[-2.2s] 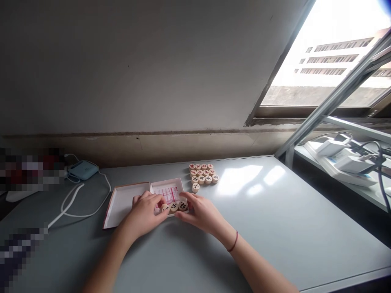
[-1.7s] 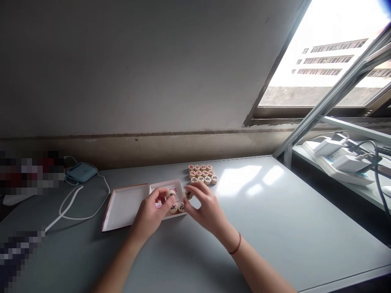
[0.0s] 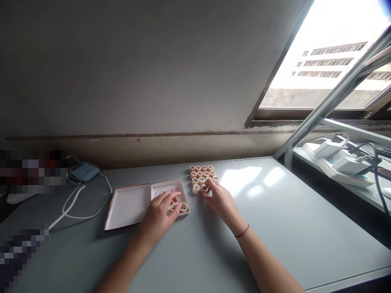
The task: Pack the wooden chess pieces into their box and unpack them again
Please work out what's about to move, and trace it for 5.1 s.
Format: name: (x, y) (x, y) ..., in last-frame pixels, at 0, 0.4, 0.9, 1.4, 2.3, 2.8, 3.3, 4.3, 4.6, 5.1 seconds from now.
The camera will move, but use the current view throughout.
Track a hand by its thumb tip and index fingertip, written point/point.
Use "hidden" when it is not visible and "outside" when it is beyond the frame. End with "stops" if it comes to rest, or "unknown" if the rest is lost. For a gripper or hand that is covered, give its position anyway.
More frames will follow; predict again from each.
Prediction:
wooden chess piece, black character: hidden hidden (183, 208) (184, 207) (211, 190) (211, 190) hidden hidden hidden hidden
wooden chess piece, black character: hidden hidden (176, 209) (177, 207) (171, 194) (182, 203) (211, 187) stops
wooden chess piece, black character: hidden hidden hidden hidden (184, 207) (184, 207) (184, 207) (184, 208) (187, 204) (222, 183)
left hand: (179, 204)/(182, 195) (177, 203)/(180, 196) (173, 202)/(176, 200) (175, 206)/(175, 210) (174, 197)/(174, 189) (184, 207)/(187, 198) (182, 207)/(186, 197) (182, 212)/(184, 208) (182, 206)/(184, 207) (186, 210)/(184, 204)
right hand: (207, 193)/(206, 190) (208, 193)/(206, 190) (202, 191)/(203, 190) (184, 216)/(183, 202) (214, 191)/(214, 193) (185, 206)/(185, 203) (215, 190)/(214, 190) (190, 215)/(186, 209) (187, 212)/(185, 207) (222, 186)/(222, 186)

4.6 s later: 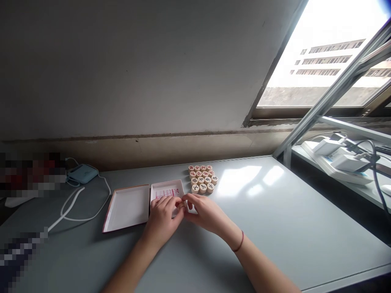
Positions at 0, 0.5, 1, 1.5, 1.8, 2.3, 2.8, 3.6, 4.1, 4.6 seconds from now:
white box tray: (169, 199) (169, 199) (169, 199) (169, 199) (169, 199) (170, 199) (170, 197) (170, 198) (173, 195) (174, 189)
red-edged box lid: (127, 208) (127, 208) (127, 208) (127, 208) (127, 208) (127, 208) (127, 208) (127, 208) (134, 202) (137, 195)
folded red-lined chess board sheet: (167, 195) (167, 195) (167, 195) (167, 195) (167, 195) (167, 195) (167, 195) (161, 196) (212, 215) (208, 212)
wooden chess piece, black character: (185, 204) (220, 183) (218, 189) (218, 190) (218, 190) (218, 190) hidden hidden hidden hidden
wooden chess piece, black character: hidden (181, 208) (182, 209) (186, 206) (207, 188) (220, 185) stops
left hand: (181, 206)/(182, 207) (185, 211)/(183, 204) (182, 212)/(183, 211) (182, 203)/(183, 205) (182, 208)/(181, 203) (163, 215)/(165, 215) (166, 212)/(168, 218) (149, 221)/(160, 211) (162, 212)/(158, 219) (163, 205)/(162, 204)
right hand: (186, 212)/(184, 208) (220, 185)/(221, 186) (221, 187)/(220, 184) (188, 210)/(185, 206) (206, 194)/(204, 193) (220, 189)/(221, 190) (219, 186)/(220, 184) (173, 189)/(171, 191) (215, 208)/(211, 201) (204, 217)/(197, 214)

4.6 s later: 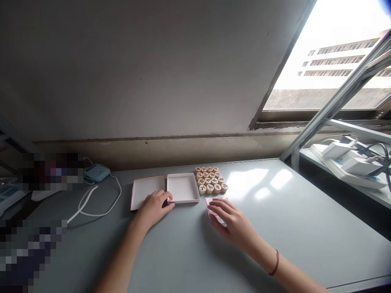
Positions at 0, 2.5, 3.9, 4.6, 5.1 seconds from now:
white box tray: (183, 188) (183, 188) (184, 210) (187, 213) (187, 216)
folded red-lined chess board sheet: (217, 209) (221, 208) (215, 214) (194, 213) (185, 217)
right hand: (213, 214)/(206, 212) (188, 215)/(189, 218) (221, 202)/(221, 206) (196, 204)/(194, 202) (186, 219)/(187, 219)

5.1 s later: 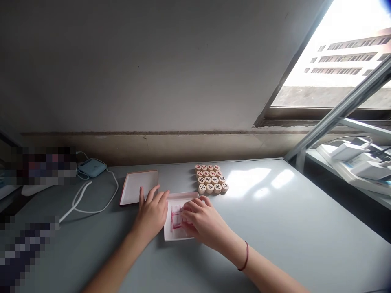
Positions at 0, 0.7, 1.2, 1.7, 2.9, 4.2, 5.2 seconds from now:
stacked wooden chess pieces, red character: (198, 168) (198, 168) (196, 170) (175, 201) (170, 202) hidden hidden
stacked wooden chess pieces, red character: (204, 168) (204, 168) (204, 168) (204, 168) (204, 168) (203, 167) (187, 194)
left hand: (164, 201)/(170, 192) (165, 201)/(170, 192) (163, 203)/(171, 193) (168, 211)/(171, 196) (172, 205)/(175, 193) (175, 202)/(176, 196) (179, 204)/(181, 207)
right hand: (183, 220)/(185, 220) (210, 172)/(207, 174) (198, 170)/(196, 171) (174, 204)/(168, 199) (184, 191)/(178, 190) (204, 170)/(201, 166) (187, 194)/(186, 187)

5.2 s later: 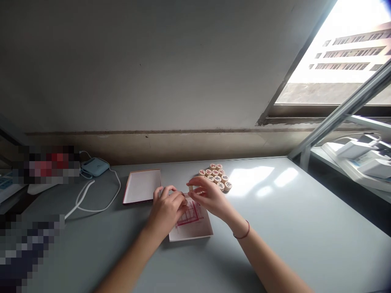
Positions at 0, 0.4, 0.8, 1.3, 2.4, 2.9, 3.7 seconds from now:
stacked wooden chess pieces, red character: (190, 193) (182, 198) (181, 198) (181, 198) hidden hidden hidden
stacked wooden chess pieces, red character: (213, 166) (213, 166) (213, 166) (213, 166) (185, 198) (190, 200) (189, 196)
left hand: (182, 203)/(184, 206) (179, 204)/(180, 192) (173, 204)/(180, 196) (176, 200)/(179, 197) (189, 200)/(191, 191) (188, 202)/(189, 203) (180, 201)/(184, 197)
right hand: (190, 193)/(189, 186) (187, 202)/(182, 202) (184, 201)/(183, 203) (196, 182)/(195, 181) (186, 195)/(188, 190) (199, 186)/(200, 186) (192, 200)/(190, 202)

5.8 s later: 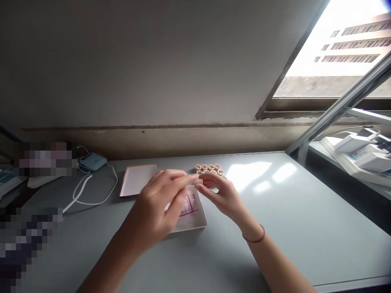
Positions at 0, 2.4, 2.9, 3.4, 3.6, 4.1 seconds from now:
stacked wooden chess pieces, red character: (198, 181) (191, 190) (191, 189) (189, 190) (189, 190) hidden
stacked wooden chess pieces, red character: (198, 168) (198, 168) (198, 168) (195, 169) (194, 169) (169, 197)
right hand: (196, 186)/(196, 182) (194, 193)/(190, 193) (193, 191)/(192, 191) (197, 170)/(196, 171) (197, 169)/(194, 170) (171, 195)/(172, 190)

